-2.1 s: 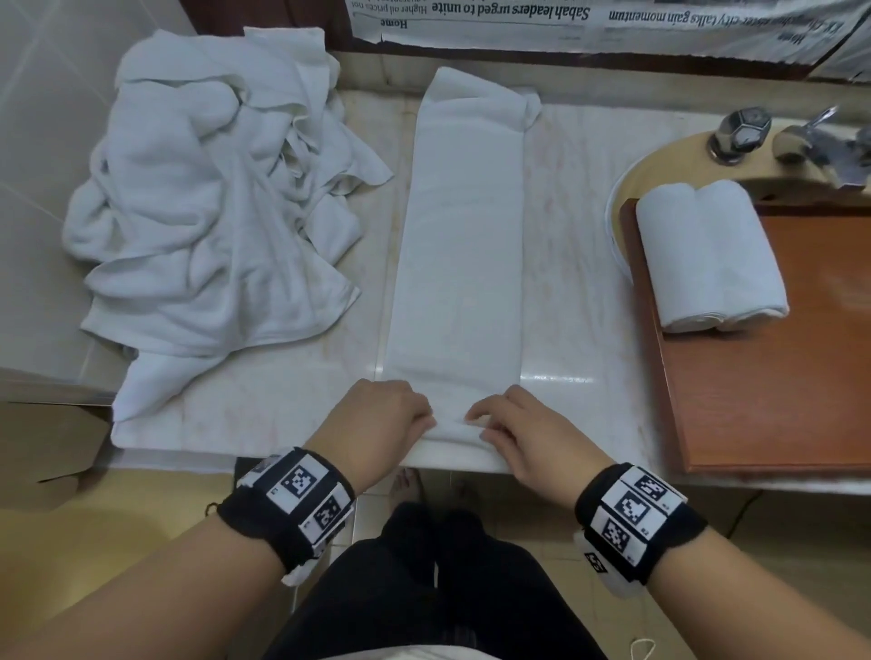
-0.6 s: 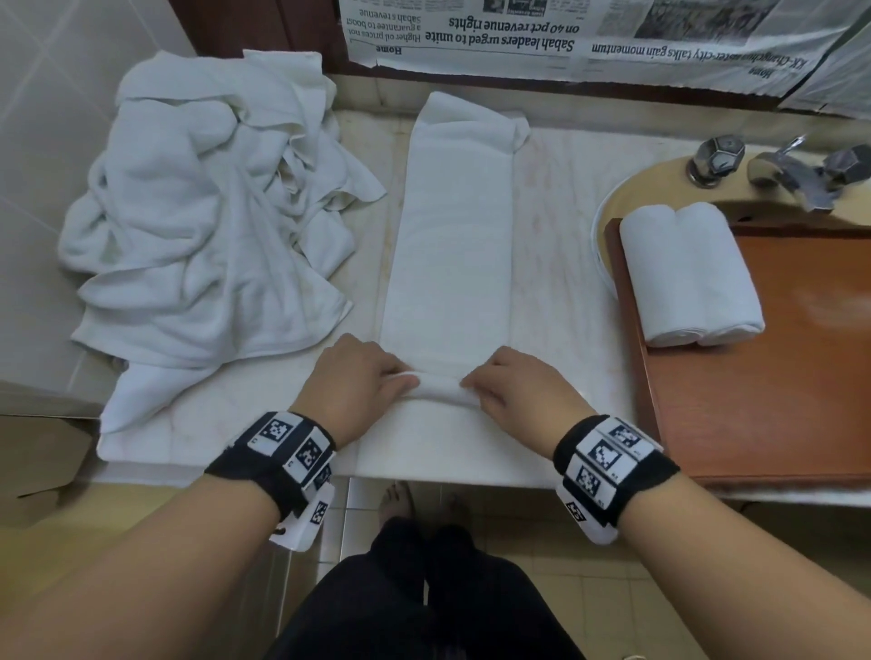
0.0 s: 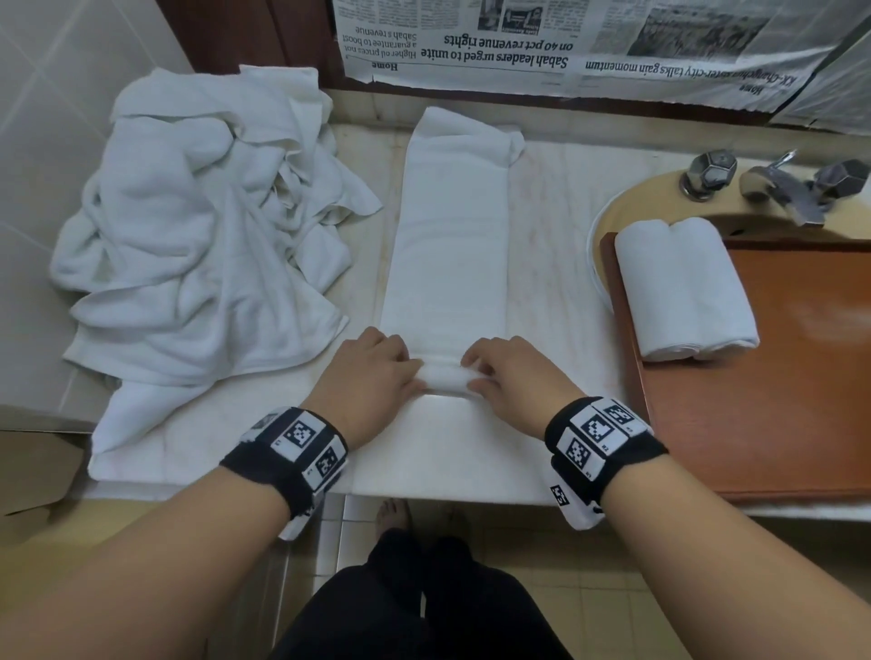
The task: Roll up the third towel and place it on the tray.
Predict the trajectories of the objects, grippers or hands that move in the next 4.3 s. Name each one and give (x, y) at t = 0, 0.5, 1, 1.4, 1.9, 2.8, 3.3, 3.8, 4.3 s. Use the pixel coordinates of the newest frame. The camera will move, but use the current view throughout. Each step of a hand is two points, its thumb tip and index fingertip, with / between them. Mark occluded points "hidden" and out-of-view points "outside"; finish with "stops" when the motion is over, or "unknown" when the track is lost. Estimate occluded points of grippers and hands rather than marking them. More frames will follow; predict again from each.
white hand towel: (450, 254) (452, 244) (452, 233) (455, 221) (455, 212) (460, 194) (455, 195) (453, 277) (455, 264)
left hand: (423, 382)/(406, 384) (426, 345)/(415, 339) (417, 349)/(407, 339) (425, 314)/(415, 311) (432, 316)/(417, 317) (430, 273)/(421, 269) (432, 285)/(426, 259) (425, 364)/(417, 340) (431, 346)/(415, 339)
right hand: (473, 377)/(464, 367) (487, 385)/(476, 371) (492, 370)/(475, 352) (486, 338)/(482, 333) (486, 344)/(480, 305) (495, 304)/(485, 269) (492, 276)/(478, 245) (484, 371)/(482, 345) (480, 360)/(488, 324)

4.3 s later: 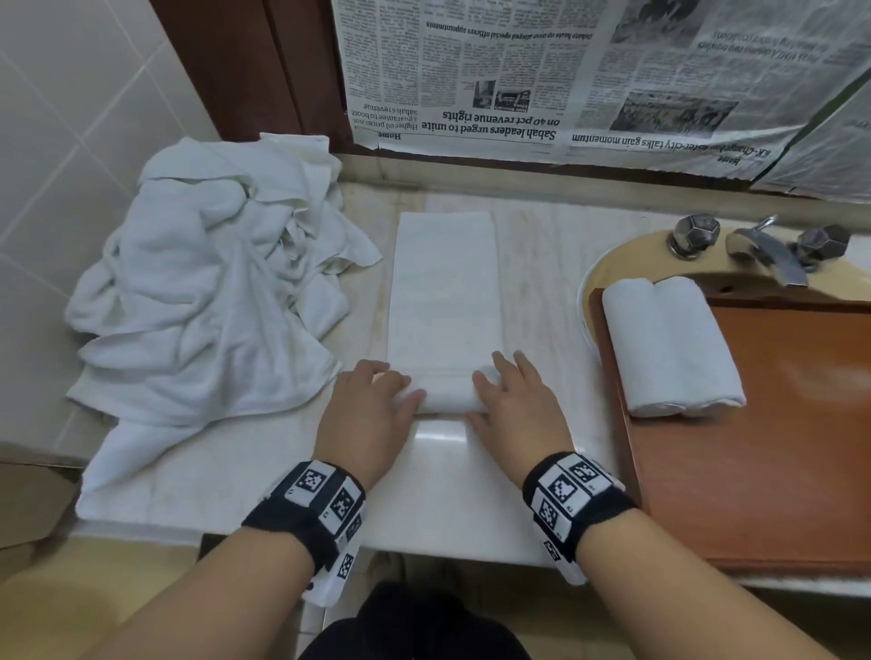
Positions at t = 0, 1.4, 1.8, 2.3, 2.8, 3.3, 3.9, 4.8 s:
white hand towel: (445, 316) (442, 282) (446, 271) (447, 259) (446, 249) (450, 241) (449, 227) (449, 211)
left hand: (419, 395)/(404, 387) (421, 312)/(404, 316) (424, 310)/(404, 306) (421, 279)/(408, 275) (423, 264)/(415, 261) (435, 245)/(418, 243) (422, 215)/(412, 225) (426, 194)/(415, 197)
right hand: (468, 410)/(477, 374) (466, 330)/(468, 320) (468, 323)/(476, 301) (473, 316)/(482, 299) (470, 290)/(479, 269) (479, 260)/(480, 247) (476, 241)/(479, 228) (466, 228)/(478, 203)

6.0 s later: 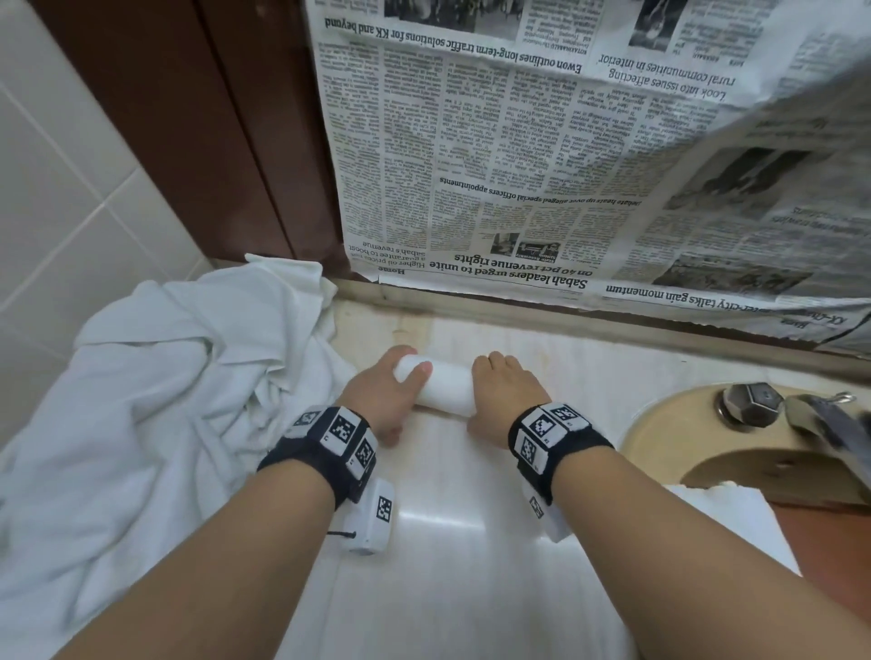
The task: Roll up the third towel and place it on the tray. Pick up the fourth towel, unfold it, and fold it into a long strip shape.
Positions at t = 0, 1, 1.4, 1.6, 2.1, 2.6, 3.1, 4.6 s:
white hand towel: (444, 385) (549, 564) (666, 637) (771, 602) hidden hidden hidden hidden
left hand: (426, 362)/(420, 354) outside/(604, 548) outside/(835, 659) outside unknown
right hand: (477, 414)/(478, 378) outside/(589, 635) outside outside unknown

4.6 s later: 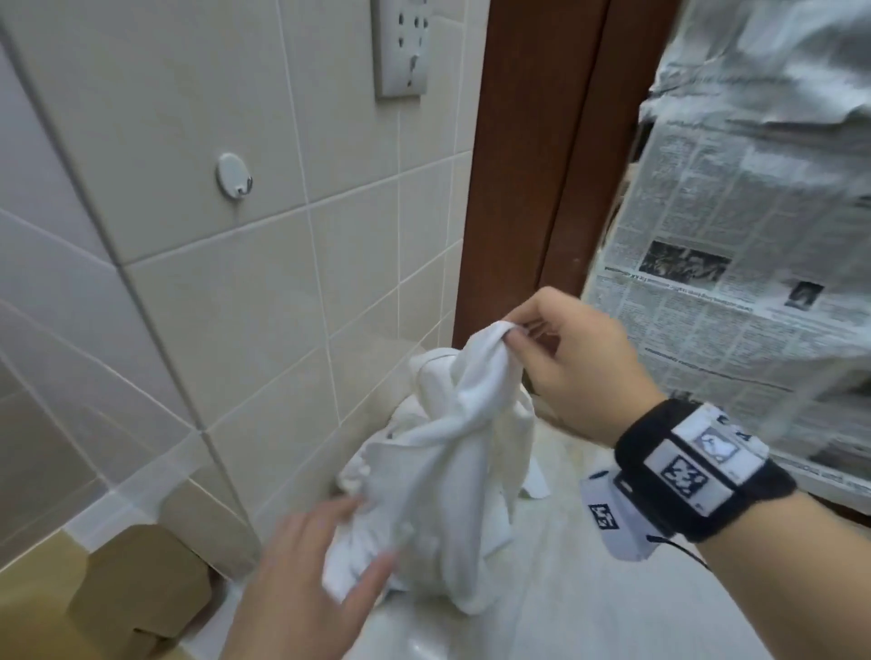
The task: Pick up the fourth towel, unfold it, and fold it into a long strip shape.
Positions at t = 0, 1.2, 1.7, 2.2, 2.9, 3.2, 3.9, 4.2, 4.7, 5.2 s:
white hand towel: hidden outside outside outside outside outside (632, 648) (617, 597) (642, 632) (615, 598)

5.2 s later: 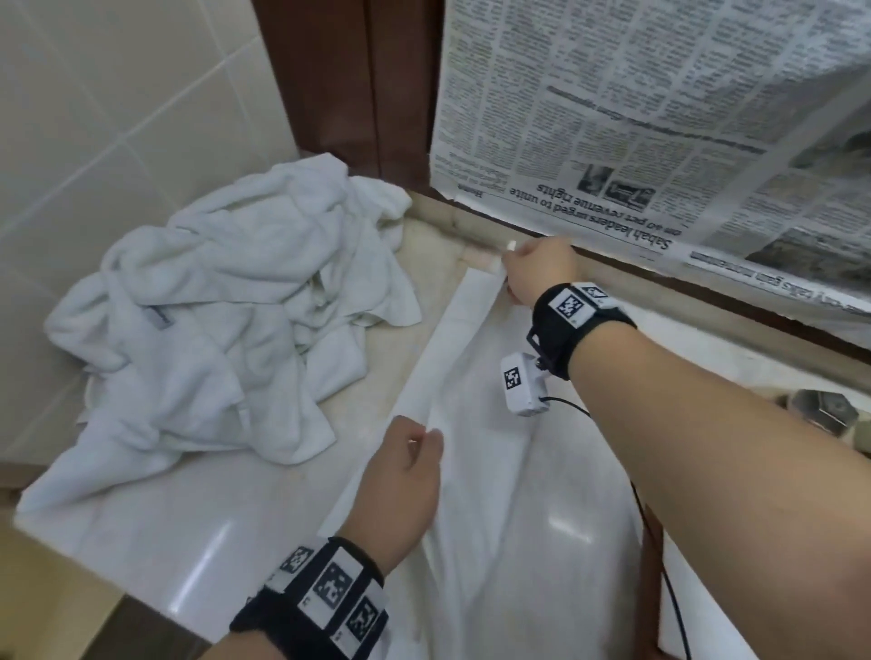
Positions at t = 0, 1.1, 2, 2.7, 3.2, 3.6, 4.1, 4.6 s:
white hand towel: (460, 435) (414, 502) (436, 483) (439, 486) (463, 485) (450, 498) (453, 469) (448, 482)
left hand: (434, 425)/(430, 447) outside (280, 624)/(272, 595) outside/(354, 513) (433, 642)/(368, 506) outside/(368, 512) outside/(356, 551) outside
right hand: (507, 253)/(510, 275) (475, 295)/(480, 272) (528, 282)/(533, 276) (459, 357)/(490, 294) (483, 391)/(488, 309) (431, 489)/(437, 387) (439, 564)/(447, 469) outside

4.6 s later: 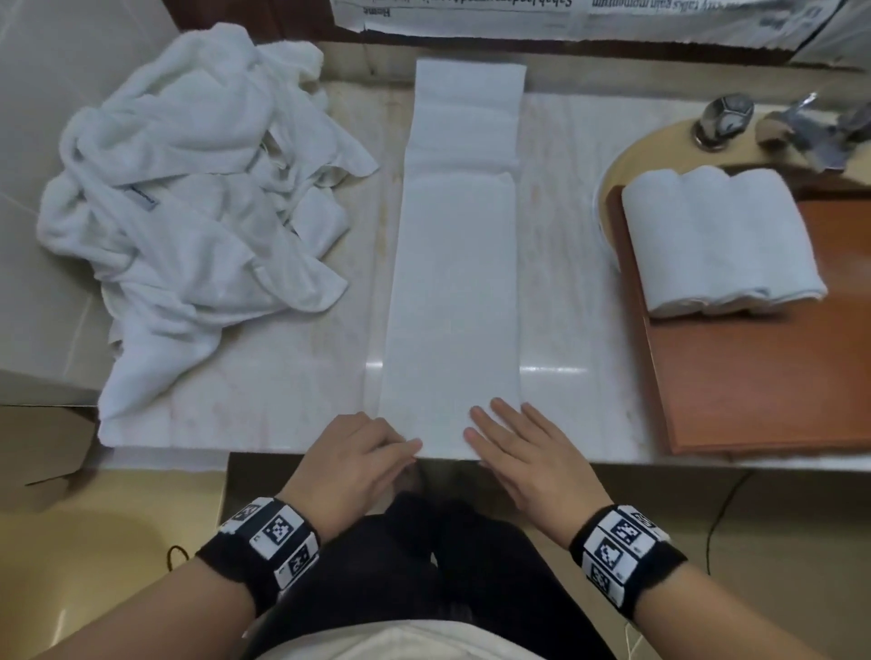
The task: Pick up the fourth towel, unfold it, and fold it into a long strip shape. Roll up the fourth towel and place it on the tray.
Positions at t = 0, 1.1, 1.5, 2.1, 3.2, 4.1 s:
white hand towel: (456, 265) (462, 255) (460, 246) (461, 235) (462, 217) (468, 198)
left hand: (410, 456)/(417, 440) (430, 424)/(426, 422) (425, 414)/(416, 408) (439, 376)/(414, 384) (439, 336)/(432, 336) (447, 299)/(440, 300)
right hand: (490, 470)/(469, 432) (488, 429)/(488, 431) (492, 418)/(481, 409) (484, 386)/(468, 370) (493, 363)/(480, 344) (502, 339)/(487, 319)

